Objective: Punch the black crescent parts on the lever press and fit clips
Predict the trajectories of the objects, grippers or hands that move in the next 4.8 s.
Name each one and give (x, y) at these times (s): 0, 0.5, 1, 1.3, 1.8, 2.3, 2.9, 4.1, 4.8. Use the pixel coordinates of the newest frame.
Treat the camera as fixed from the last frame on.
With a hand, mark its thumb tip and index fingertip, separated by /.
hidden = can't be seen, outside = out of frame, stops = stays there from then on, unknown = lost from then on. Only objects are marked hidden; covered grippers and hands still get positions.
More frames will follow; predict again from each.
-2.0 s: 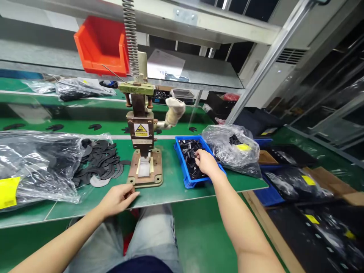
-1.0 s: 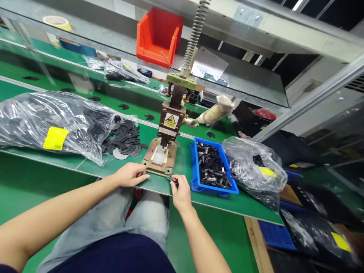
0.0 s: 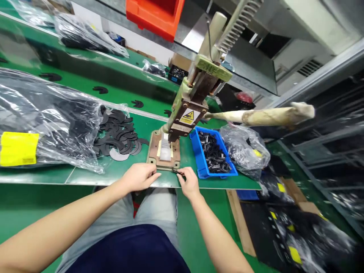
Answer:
tape-wrapped press lever: (259, 117) (259, 117) (259, 117) (259, 117) (260, 117) (243, 134) (210, 145) stops
small black clip: (178, 172) (175, 169) (163, 179) (158, 180) (166, 142) (167, 142) (169, 139) stops
black crescent part: hidden hidden hidden hidden hidden hidden (146, 134) (163, 144) (164, 145)
left hand: (159, 175)/(152, 176) (157, 175)/(152, 176) (153, 179)/(157, 171) (153, 184)/(157, 182) (160, 144)/(162, 144) (162, 145)/(166, 146) (146, 134)/(149, 133) (167, 141)/(162, 143) (169, 143)/(166, 143)
right hand: (179, 175)/(177, 172) (176, 172)/(178, 171) (166, 182)/(165, 179) (161, 185)/(159, 182) (332, 147)/(295, 115) (244, 140)/(243, 146) (204, 167)/(205, 174) (205, 168)/(205, 175) (201, 163)/(204, 168)

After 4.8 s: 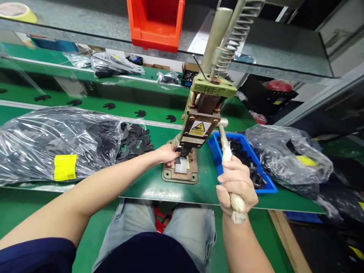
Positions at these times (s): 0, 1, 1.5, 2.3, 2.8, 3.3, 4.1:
tape-wrapped press lever: (228, 159) (227, 158) (226, 159) (226, 159) (226, 157) (294, 128) (294, 128)
small black clip: (183, 155) (183, 155) (183, 155) (183, 155) (183, 155) (172, 162) (179, 181)
black crescent part: (177, 156) (179, 157) (179, 157) (179, 157) (179, 157) (172, 166) (178, 186)
black crescent part: hidden (145, 134) (163, 154) (173, 151) (172, 154) (163, 164) (170, 180)
left hand: (183, 155)/(180, 154) (143, 137)/(146, 136) (162, 157)/(161, 157) (177, 153)/(171, 153) (180, 153)/(172, 154) (170, 161)/(160, 164) (177, 179)/(168, 179)
right hand: (216, 184)/(220, 189) (219, 181)/(222, 189) (218, 181)/(221, 189) (218, 183)/(222, 190) (223, 180)/(226, 187) (202, 166)/(211, 155) (180, 188)/(178, 183)

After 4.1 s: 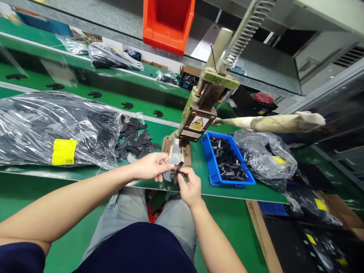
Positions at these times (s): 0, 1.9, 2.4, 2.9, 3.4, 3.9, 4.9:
small black clip: hidden hidden hidden (231, 158) (187, 181) (183, 182) (178, 149)
left hand: (177, 166)/(168, 167) (166, 181)/(161, 183) (168, 182)/(162, 184) (167, 180)/(162, 182) (178, 183)/(180, 175) (179, 187)/(181, 180) (175, 150)/(176, 152)

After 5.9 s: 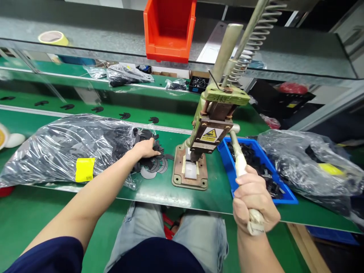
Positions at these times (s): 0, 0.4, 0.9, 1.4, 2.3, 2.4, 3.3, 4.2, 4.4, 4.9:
tape-wrapped press lever: (241, 167) (242, 169) (243, 171) (245, 169) (240, 168) (240, 168) (241, 169) (241, 167) (241, 166) (306, 123)
black crescent part: (156, 145) (165, 152) (185, 161) (186, 160) (190, 163) stops
black crescent part: hidden hidden hidden hidden (148, 176) (148, 179) (172, 161) (183, 159) stops
left hand: (160, 153)/(153, 144) (169, 149)/(162, 151) (191, 160)/(185, 160) (192, 162)/(189, 161) (144, 181)/(148, 174) (144, 183)/(146, 178) (176, 164)/(170, 167) (188, 159)/(181, 160) stops
right hand: (234, 195)/(239, 205) (234, 197)/(238, 206) (233, 198)/(238, 206) (234, 198)/(239, 206) (233, 196)/(239, 204) (233, 196)/(238, 204) (235, 196)/(238, 204) (236, 197)/(238, 204) (236, 197)/(238, 204) (292, 160)/(335, 130)

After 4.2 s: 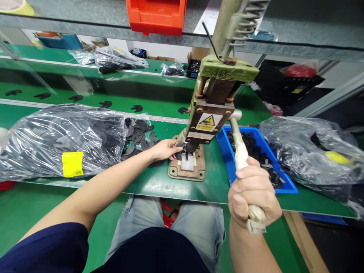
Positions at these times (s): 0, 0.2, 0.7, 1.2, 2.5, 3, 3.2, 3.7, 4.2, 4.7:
tape-wrapped press lever: (242, 158) (242, 157) (345, 95) outside stops
small black clip: (187, 151) (187, 151) (187, 152) (189, 179) (195, 184) (252, 108) (246, 118) hidden hidden hidden
black crescent part: (187, 154) (187, 154) (186, 155) (188, 183) (195, 189) (252, 108) (246, 118) hidden hidden hidden
black crescent part: (180, 149) (180, 149) (179, 150) (178, 174) (189, 183) (252, 108) (246, 118) hidden hidden hidden
small black clip: hidden hidden hidden hidden hidden hidden hidden hidden (257, 156) (190, 198)
left hand: (185, 150)/(178, 151) (186, 151)/(178, 151) (185, 150)/(178, 152) (184, 177)/(172, 179) (190, 184)/(187, 186) (180, 194)/(174, 198) (180, 193)/(174, 197) (182, 197)/(176, 199) (182, 194)/(177, 196) (188, 201)/(191, 192)
right hand: (234, 192)/(237, 199) (235, 192)/(236, 199) (316, 150)/outside (180, 180)/(182, 177) (205, 183)/(203, 183) (252, 107)/(258, 106) (260, 107)/(264, 105) (240, 157)/(244, 153) (251, 157)/(252, 155) (195, 199)/(198, 183)

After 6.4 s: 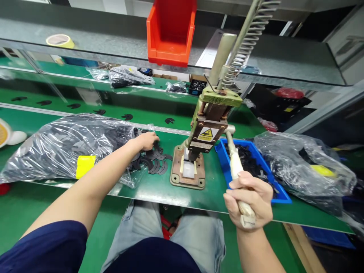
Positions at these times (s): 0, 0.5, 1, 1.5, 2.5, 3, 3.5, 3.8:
black crescent part: (156, 142) (161, 142) (179, 157) (185, 159) stops
black crescent part: hidden hidden hidden hidden (148, 149) (164, 154) (169, 156) (173, 163)
left hand: (152, 146)/(159, 141) (157, 142)/(159, 141) (181, 160)/(177, 159) (190, 159)/(182, 159) (149, 152)/(150, 146) (159, 158)/(159, 153) (166, 160)/(161, 157) (169, 168)/(166, 162)
right hand: (226, 191)/(231, 193) (228, 194)/(231, 200) stops

